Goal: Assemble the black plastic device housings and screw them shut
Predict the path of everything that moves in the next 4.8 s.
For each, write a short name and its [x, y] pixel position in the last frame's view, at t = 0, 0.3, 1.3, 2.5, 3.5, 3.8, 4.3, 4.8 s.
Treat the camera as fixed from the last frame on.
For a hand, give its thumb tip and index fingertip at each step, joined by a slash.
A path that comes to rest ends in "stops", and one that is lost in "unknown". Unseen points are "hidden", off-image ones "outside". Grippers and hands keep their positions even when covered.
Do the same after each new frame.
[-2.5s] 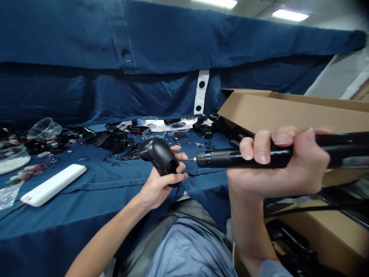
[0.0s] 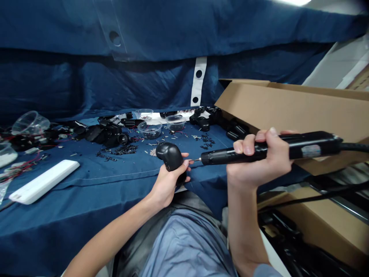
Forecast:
closed black plastic device housing: [172, 159] [171, 159] [172, 160] [174, 154] [126, 138] [57, 135] [117, 132] [157, 152]
black corded electric screwdriver: [270, 150] [271, 150] [280, 153] [284, 156] [214, 120] [149, 134] [198, 128] [260, 137]
left hand: [192, 160]/[189, 155] [191, 160]/[187, 154] [192, 163]/[185, 155] [192, 181]/[186, 156] [155, 154]/[142, 138] [98, 130]/[82, 121] [139, 131]/[137, 125] [172, 149]/[174, 141]
right hand: [269, 134]/[283, 135] [271, 133]/[283, 134] [280, 135]/[293, 135] [282, 137]/[297, 138] [219, 103]/[220, 113] [142, 120]/[150, 122] [198, 109]/[206, 113] [274, 117]/[278, 121]

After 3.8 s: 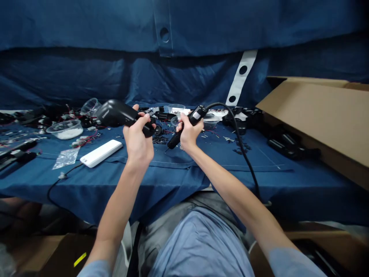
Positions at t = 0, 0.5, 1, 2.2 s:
closed black plastic device housing: [123, 116] [163, 120] [198, 144] [192, 142]
black corded electric screwdriver: [186, 127] [248, 127] [345, 148] outside
left hand: [150, 116]/[139, 107] [183, 122]/[180, 116] [214, 144]/[215, 137] [218, 146]/[208, 139]
right hand: [183, 113]/[189, 115] [256, 106]/[261, 111] outside outside

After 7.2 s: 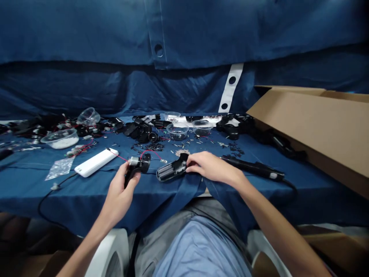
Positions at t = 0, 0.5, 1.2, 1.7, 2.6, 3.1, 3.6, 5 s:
black housing half with motor and red wires: [136, 167] [139, 173] [148, 177] [172, 175] [172, 175] [172, 175] [172, 175] [161, 167]
black housing shell with round head: [173, 168] [172, 171] [172, 171] [180, 167] [186, 162] [186, 162] [187, 162] [162, 137]
left hand: [139, 172]/[137, 163] [142, 176]/[140, 166] [149, 181]/[147, 172] [175, 158]/[171, 158] [182, 155]/[184, 152] [183, 155]/[185, 149] [184, 153]/[187, 147] [173, 134]/[168, 137]
right hand: [190, 168]/[189, 166] [169, 166]/[166, 166] [180, 181]/[176, 175] [186, 165]/[182, 163] [194, 159]/[195, 157] [195, 160]/[195, 162] [193, 157]/[195, 157] [167, 129]/[171, 127]

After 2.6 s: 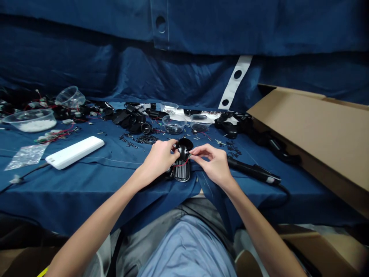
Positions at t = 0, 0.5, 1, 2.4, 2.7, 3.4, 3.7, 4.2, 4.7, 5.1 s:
black housing half with motor and red wires: [164, 172] [164, 172] [164, 172] [153, 166] [153, 166] [151, 166] [153, 169] [180, 193] [189, 192] [190, 194]
black housing shell with round head: [183, 160] [184, 161] [184, 161] [158, 129] [156, 127] [157, 126] [161, 129] [200, 155] [209, 155] [206, 159]
left hand: [177, 151]/[180, 148] [178, 151]/[181, 145] [180, 150]/[183, 143] [171, 127]/[164, 129] [168, 124]/[165, 127] [168, 124]/[166, 127] [172, 126]/[171, 127] [201, 147]/[197, 145] [206, 149]/[202, 147] [210, 153]/[202, 148]
right hand: [191, 157]/[193, 155] [192, 158]/[191, 160] [190, 155]/[192, 154] [162, 120]/[167, 118] unknown

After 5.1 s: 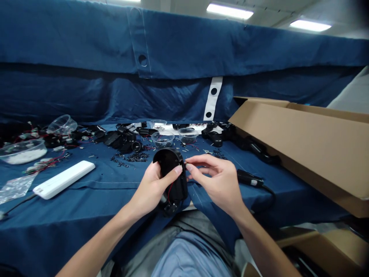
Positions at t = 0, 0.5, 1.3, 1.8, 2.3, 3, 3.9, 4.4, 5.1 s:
black housing half with motor and red wires: [168, 206] [169, 207] [160, 227] [151, 244] [169, 217] [173, 198] [195, 201] [187, 206] [174, 214]
black housing shell with round head: [172, 173] [172, 173] [171, 180] [173, 190] [166, 172] [173, 155] [181, 161] [182, 164] [185, 170]
left hand: [185, 166]/[182, 162] [185, 166]/[178, 157] [185, 176]/[179, 167] [189, 192]/[183, 178] [168, 158]/[171, 161] [178, 173]/[177, 157] [193, 180]/[187, 159] unknown
right hand: [187, 167]/[185, 163] [187, 166]/[185, 163] [185, 179]/[188, 167] [185, 199]/[181, 157] [184, 174]/[183, 166] [178, 163]/[188, 156] [181, 169]/[184, 172] [197, 171]/[195, 174] [192, 175]/[187, 179]

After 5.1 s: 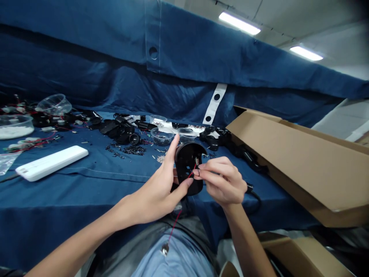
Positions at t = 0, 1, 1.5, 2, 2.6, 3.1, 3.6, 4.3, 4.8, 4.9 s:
black housing half with motor and red wires: [175, 208] [174, 212] [176, 203] [177, 205] [179, 208] [177, 205] [164, 193] [197, 204] stops
black housing shell with round head: [189, 166] [186, 165] [186, 159] [185, 162] [182, 164] [177, 162] [169, 155] [175, 155] [180, 159] [181, 160]
left hand: [194, 182]/[176, 135] [187, 181]/[181, 135] [187, 174]/[181, 133] [186, 175]/[184, 136] [185, 174]/[184, 142] [187, 171]/[178, 134] [181, 157]/[166, 137] [186, 163]/[169, 130] [182, 169]/[175, 134] [181, 171]/[177, 135]
right hand: [194, 172]/[192, 175] [191, 176]/[189, 178] [185, 173]/[193, 157] [187, 178]/[193, 161] [182, 181]/[193, 167] [188, 171]/[189, 159] [165, 215]/[161, 218] [187, 173]/[187, 181] stops

